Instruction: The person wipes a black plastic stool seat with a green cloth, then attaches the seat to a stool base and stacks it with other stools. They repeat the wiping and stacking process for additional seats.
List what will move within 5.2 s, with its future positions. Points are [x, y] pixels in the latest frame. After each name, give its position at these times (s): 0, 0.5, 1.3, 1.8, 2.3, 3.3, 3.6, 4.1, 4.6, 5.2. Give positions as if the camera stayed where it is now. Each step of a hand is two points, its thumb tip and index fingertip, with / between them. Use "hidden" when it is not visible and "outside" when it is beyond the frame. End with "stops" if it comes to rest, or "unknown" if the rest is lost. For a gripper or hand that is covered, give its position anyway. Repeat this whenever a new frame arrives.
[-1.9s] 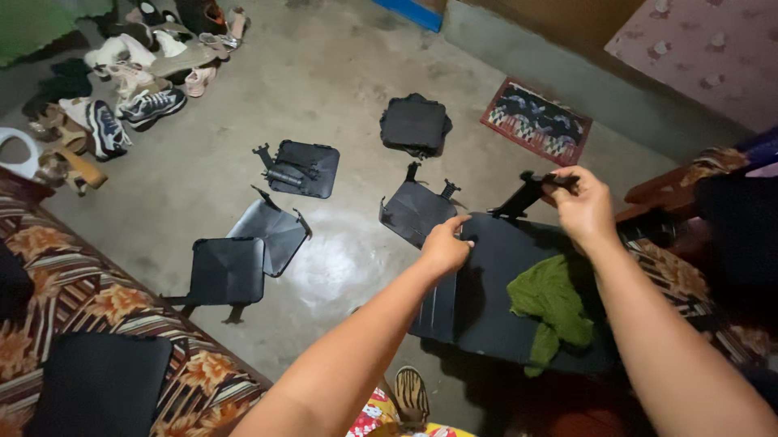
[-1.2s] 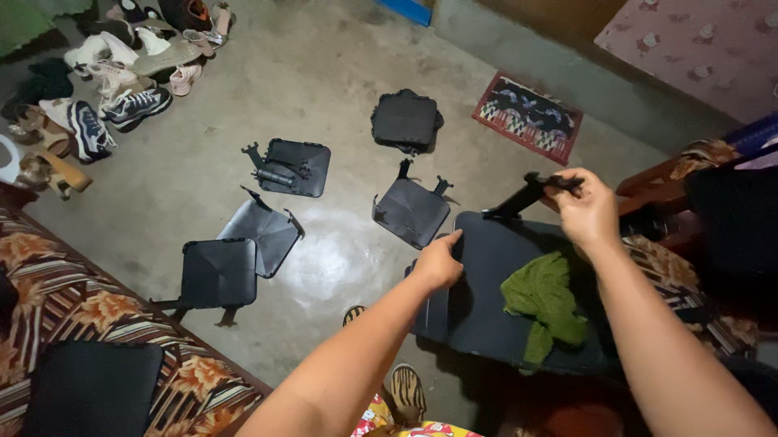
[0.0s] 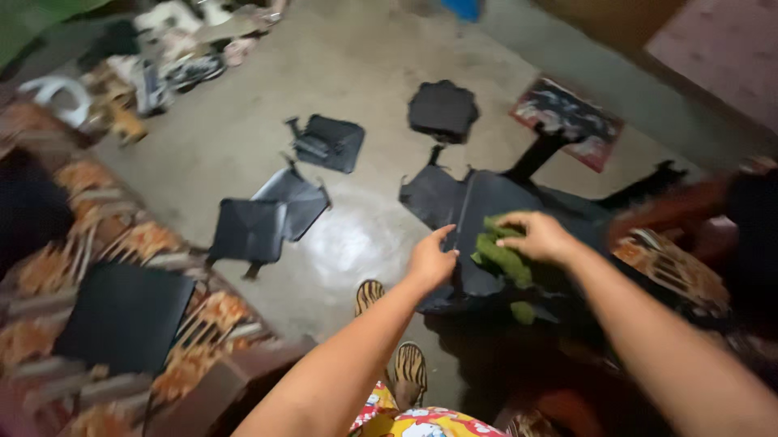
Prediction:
green cloth: [503, 252] [275, 251] [176, 328] [181, 328] [168, 325] [134, 337] [135, 323] [244, 272] [274, 260] [319, 291]
black square plastic stool seat: [124, 317] [124, 317] [163, 343] [150, 342] [161, 341] [296, 304] [289, 337] [282, 299] [274, 293] [262, 270]
left hand: [457, 250]/[452, 222] [250, 280]/[241, 266] [177, 395]/[182, 399] [150, 390]/[154, 418] [150, 377]/[130, 369] [205, 383]/[191, 307] [208, 389]/[201, 317] [172, 402]/[167, 317] [163, 400]/[161, 312] [132, 384]/[114, 299]
right hand: [500, 246]/[501, 225] [303, 211]/[290, 203] [214, 284]/[188, 300] [221, 290]/[199, 302] [217, 284]/[194, 294] [184, 271]/[177, 249] [186, 251]/[174, 221] [286, 257]/[279, 224] [321, 258]/[310, 222] [344, 216]/[347, 232]

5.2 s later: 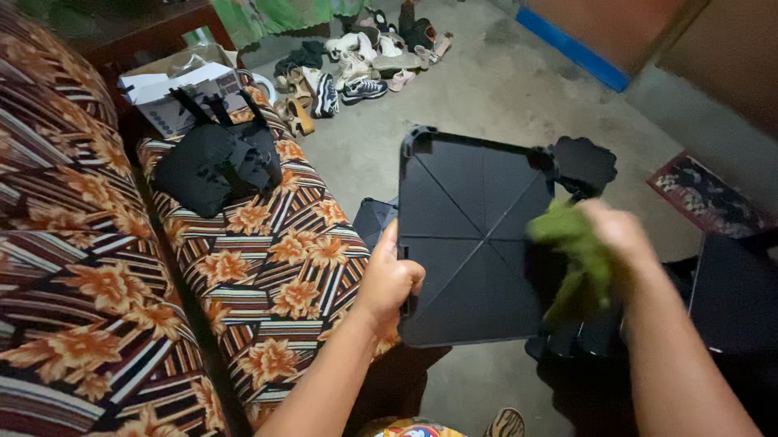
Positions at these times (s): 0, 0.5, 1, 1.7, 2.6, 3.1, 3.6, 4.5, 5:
green cloth: [574, 257] [549, 227] [545, 225] [655, 229] [535, 222] [530, 250] [533, 170] [471, 213] [523, 206]
black square plastic stool seat: [479, 239] [483, 249] [479, 242] [447, 175] [483, 194] [445, 152] [469, 144] [510, 175] [477, 145]
left hand: [421, 275]/[418, 208] [424, 284]/[438, 211] [424, 280]/[434, 204] [383, 229]/[376, 163] [433, 245]/[430, 172] [405, 209]/[391, 152] [448, 186]/[420, 132] [407, 166]/[445, 167] [399, 155]/[413, 161]
right hand: [588, 207]/[575, 225] [559, 172]/[555, 162] [549, 193]/[554, 209] [678, 195]/[643, 179] [555, 176]/[557, 174] [544, 236]/[541, 217] [551, 172]/[556, 149] [473, 233]/[461, 216] [548, 223]/[540, 218]

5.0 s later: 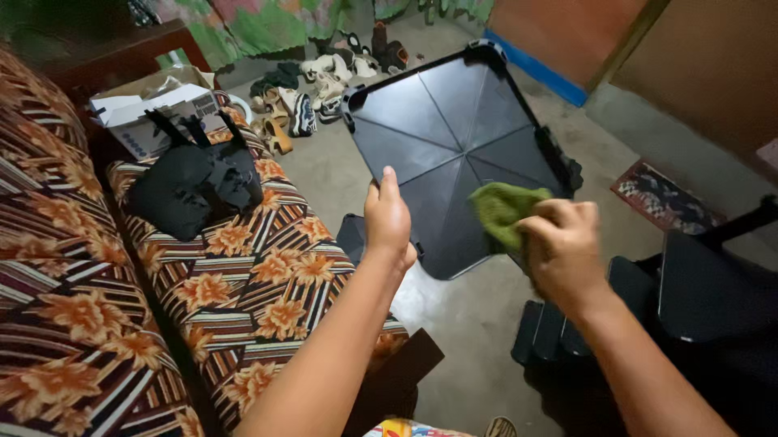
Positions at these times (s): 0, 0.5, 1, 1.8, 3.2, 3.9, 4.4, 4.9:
green cloth: [506, 215] [466, 169] [439, 226] [490, 257] [550, 239] [486, 225] [498, 216] [528, 253]
black square plastic stool seat: [459, 158] [500, 203] [477, 207] [431, 178] [429, 221] [487, 256] [491, 270] [490, 252]
left hand: [384, 169]/[399, 175] [438, 183]/[444, 203] [401, 187]/[425, 192] [376, 175]/[389, 182] [378, 231]/[391, 210] [451, 288]/[470, 231] [451, 290]/[472, 238] [444, 290]/[469, 218]
right hand: [530, 231]/[523, 226] [472, 214]/[467, 177] [456, 256]/[435, 222] [528, 218]/[515, 199] [615, 211]/[596, 213] [453, 196]/[454, 155] [459, 213]/[454, 211] [537, 179]/[538, 174]

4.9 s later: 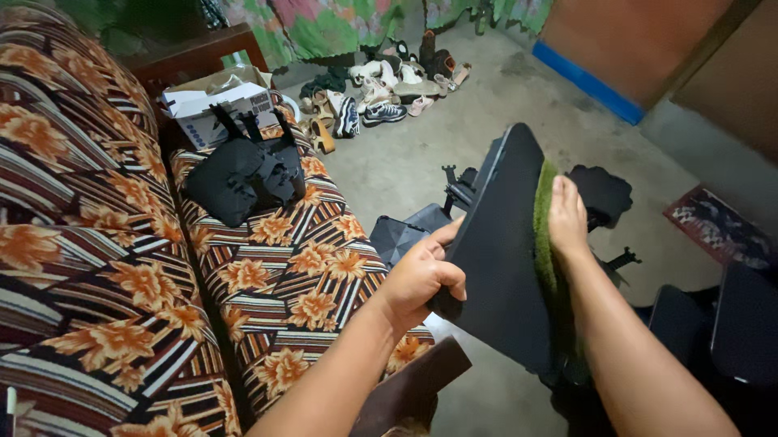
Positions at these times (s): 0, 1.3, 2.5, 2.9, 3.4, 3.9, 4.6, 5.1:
green cloth: [547, 255] [505, 261] [564, 214] [492, 209] [490, 187] [525, 201] [562, 229] [585, 217]
black square plastic stool seat: [508, 252] [426, 166] [495, 220] [513, 241] [507, 300] [494, 242] [489, 201] [525, 248]
left hand: [461, 290]/[488, 218] [414, 189]/[408, 171] [449, 238]/[457, 223] [468, 285]/[465, 232] [478, 311]/[490, 259] [463, 251]/[472, 244] [415, 223]/[434, 226] [430, 229]/[438, 228]
right hand: [558, 180]/[559, 175] [534, 209]/[517, 214] [563, 216]/[575, 211] [507, 252]/[497, 228] [520, 177]/[515, 155] [514, 217]/[517, 225] [581, 211]/[572, 238] [629, 205]/[597, 205]

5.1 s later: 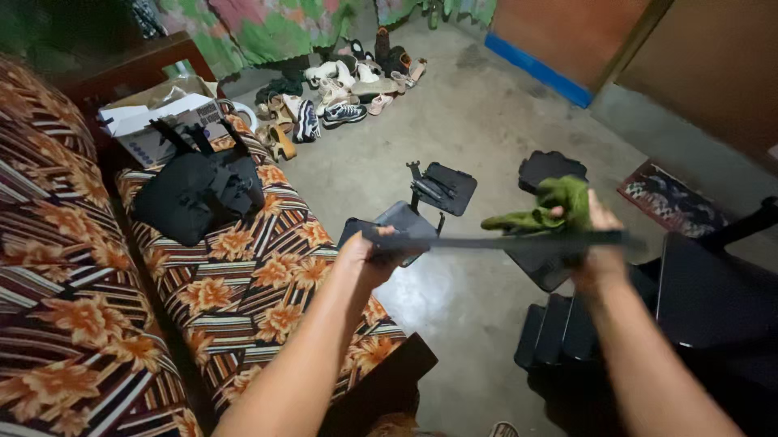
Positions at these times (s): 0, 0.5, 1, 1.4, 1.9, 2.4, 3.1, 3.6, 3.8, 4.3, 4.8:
green cloth: [553, 210] [481, 174] [477, 190] [536, 228] [548, 186] [464, 223] [549, 166] [603, 195] [630, 198] [565, 223] [680, 360]
black square plastic stool seat: [498, 243] [511, 261] [525, 235] [486, 233] [501, 253] [502, 182] [501, 230] [520, 276] [533, 284] [555, 231] [568, 161]
left hand: [407, 229]/[415, 228] [441, 179]/[453, 168] [428, 174]/[451, 176] [425, 182]/[433, 183] [443, 194]/[451, 194] [416, 147]/[419, 147] [442, 179]/[445, 180] [501, 215]/[502, 207] [523, 228]/[529, 219] [518, 183]/[521, 185] [514, 140]/[511, 134]
right hand: [592, 197]/[563, 199] [469, 197]/[473, 177] [451, 225]/[447, 205] [551, 231]/[553, 215] [560, 209]/[564, 184] [470, 274]/[463, 248] [566, 218]/[567, 186] [621, 221]/[631, 174] [639, 202]/[645, 196] [574, 251]/[579, 210] [718, 360]/[729, 338]

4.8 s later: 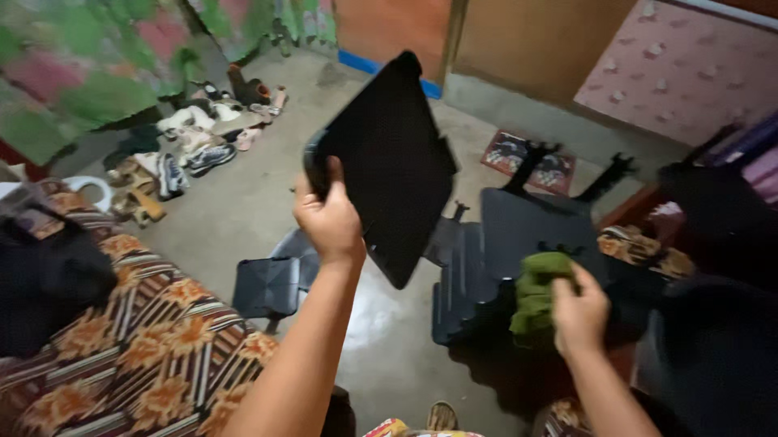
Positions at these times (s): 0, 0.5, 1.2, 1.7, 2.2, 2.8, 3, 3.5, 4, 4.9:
green cloth: [541, 295] [726, 368] hidden hidden hidden hidden hidden hidden hidden [683, 398]
black square plastic stool seat: [387, 168] [501, 193] [643, 207] [685, 218] [735, 239] [600, 218] [576, 202] [559, 198] [551, 191] [550, 188]
left hand: [335, 162]/[333, 158] [475, 220]/[510, 179] [565, 273]/[599, 212] [542, 238]/[538, 216] [531, 254]/[532, 237] [502, 202]/[506, 200] [495, 210]/[504, 202] [482, 220]/[490, 213] [475, 211]/[482, 208] [473, 215]/[477, 206]
right hand: [562, 284]/[564, 264] [760, 357]/outside [716, 243]/[700, 231] [762, 282]/[749, 265] outside [696, 223]/[672, 222] [683, 205]/[657, 207] [665, 231]/[650, 238] [650, 231]/[640, 233] [648, 234]/[641, 225]

